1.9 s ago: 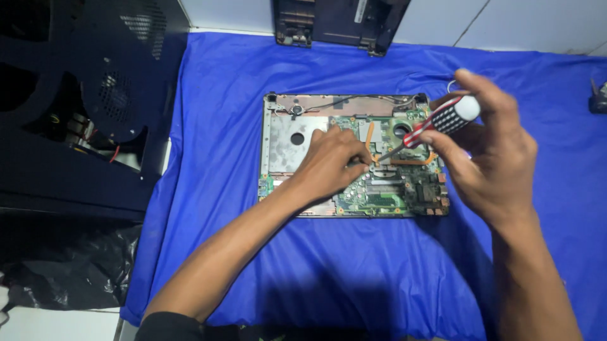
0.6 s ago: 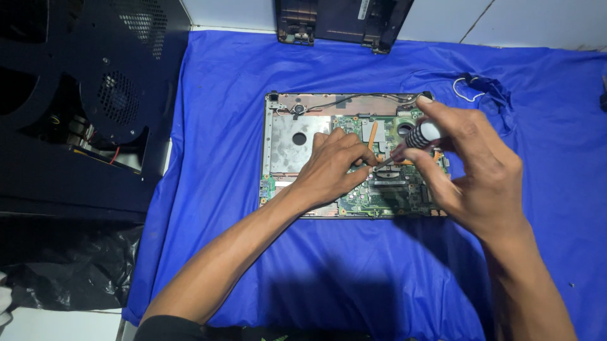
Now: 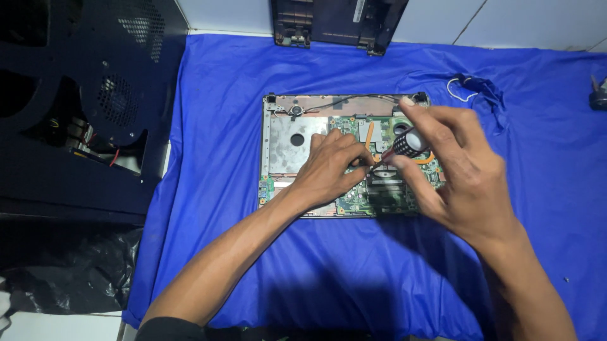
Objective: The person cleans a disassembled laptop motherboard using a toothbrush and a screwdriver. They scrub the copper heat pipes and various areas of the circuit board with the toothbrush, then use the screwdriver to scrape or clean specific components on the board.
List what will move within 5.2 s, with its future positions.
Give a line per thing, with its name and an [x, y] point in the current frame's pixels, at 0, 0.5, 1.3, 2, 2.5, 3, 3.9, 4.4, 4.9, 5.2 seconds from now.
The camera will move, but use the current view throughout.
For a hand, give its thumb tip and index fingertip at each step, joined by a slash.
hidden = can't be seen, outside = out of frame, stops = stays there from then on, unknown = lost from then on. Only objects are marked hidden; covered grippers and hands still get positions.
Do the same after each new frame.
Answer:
red and white screwdriver: [398, 151] [399, 149] [401, 150] [403, 153] [390, 142] [399, 126] [395, 131] [392, 134] stops
left hand: [365, 170]/[370, 167] [362, 170]/[370, 166] [362, 165]/[370, 164] [363, 169]/[374, 164] [376, 166]/[378, 161] [394, 151]/[401, 100] [407, 116]/[420, 90] [387, 109]/[405, 99] [385, 118]/[408, 98] [407, 121]/[411, 98]
right hand: [401, 153]/[408, 106] [404, 152]/[410, 102] [409, 148]/[417, 98] [397, 151]/[419, 91] [402, 151]/[379, 87] [386, 118]/[413, 92] [442, 120]/[433, 111] stops

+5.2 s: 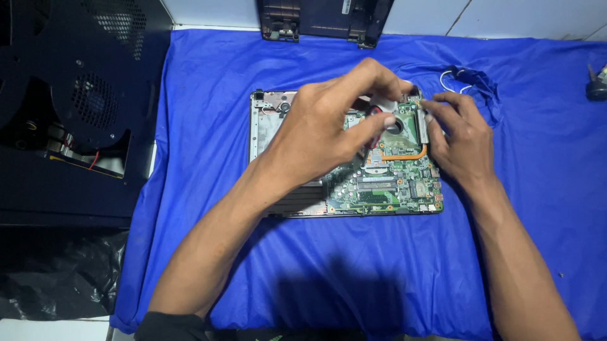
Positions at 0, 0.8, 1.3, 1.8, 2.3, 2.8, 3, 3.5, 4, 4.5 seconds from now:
red and white screwdriver: [376, 133] [359, 117] [372, 134] [371, 135] [389, 132] [379, 127] [376, 132] [387, 115] [387, 89] [393, 96]
left hand: [391, 118]/[394, 94] [371, 93]/[367, 74] [379, 117]/[388, 97] [375, 120]/[388, 99] [378, 118]/[397, 106] [381, 129]/[394, 113] [388, 129]/[400, 115] [402, 110]/[409, 78] [396, 84]/[408, 44] [405, 96]/[414, 59]
right hand: [430, 118]/[422, 106] [361, 168]/[361, 163] [386, 152]/[379, 140] [385, 152]/[381, 139] [387, 152]/[387, 136] [386, 151]/[388, 137] [390, 153]/[390, 142] [386, 153]/[383, 143] stops

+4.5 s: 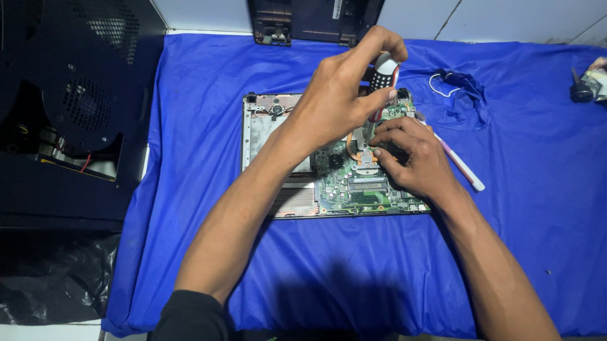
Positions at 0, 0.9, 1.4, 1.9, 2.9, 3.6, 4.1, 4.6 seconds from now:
left hand: [390, 97]/[396, 61] [389, 96]/[397, 62] [388, 98]/[398, 63] [380, 96]/[399, 67] [392, 84]/[401, 57] [377, 89]/[392, 67] [374, 84]/[385, 62] [348, 146]/[357, 140]
right hand: [376, 151]/[372, 144] [377, 151]/[372, 143] [377, 151]/[373, 144] [376, 151]/[372, 144] [377, 151]/[372, 144] [376, 149]/[373, 140] [378, 94]/[389, 60] [386, 78]/[381, 43]

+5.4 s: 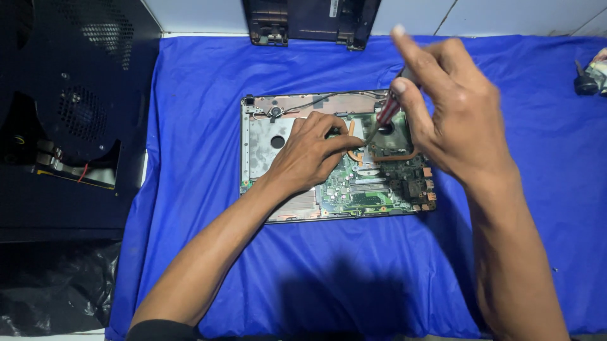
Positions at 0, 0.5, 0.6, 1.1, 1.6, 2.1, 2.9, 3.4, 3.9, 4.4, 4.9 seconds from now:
red and white screwdriver: [390, 107] [385, 108] [386, 109] [385, 108] [386, 108] [383, 111] [376, 113] [382, 109] [381, 111] [382, 108] [476, 143]
right hand: [403, 79]/[398, 32] [396, 84]/[400, 30] [399, 81]/[398, 32] [396, 80]/[393, 37] [395, 86]/[394, 41] [388, 86]/[384, 49] [385, 87]/[377, 47] [389, 85]/[385, 46] [388, 90]/[385, 46] [377, 101]/[383, 57] [457, 128]/[472, 74]

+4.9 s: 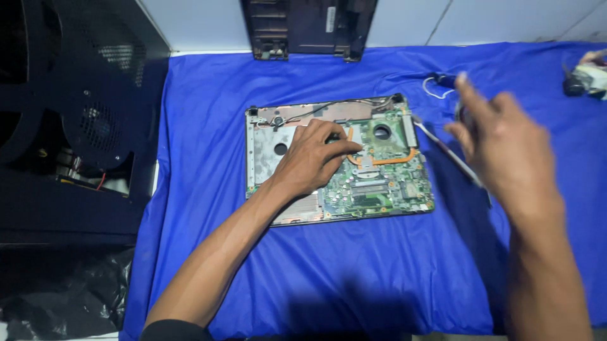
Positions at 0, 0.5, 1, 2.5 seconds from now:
red and white screwdriver: [467, 142] [510, 191] [504, 186] [504, 186]
left hand: [342, 157]/[359, 149] [356, 229]/[359, 171] [355, 232]/[357, 172] [334, 233]/[335, 174]
right hand: [449, 129]/[460, 79] [437, 149]/[440, 136] [440, 146]/[443, 131] [441, 163]/[433, 140]

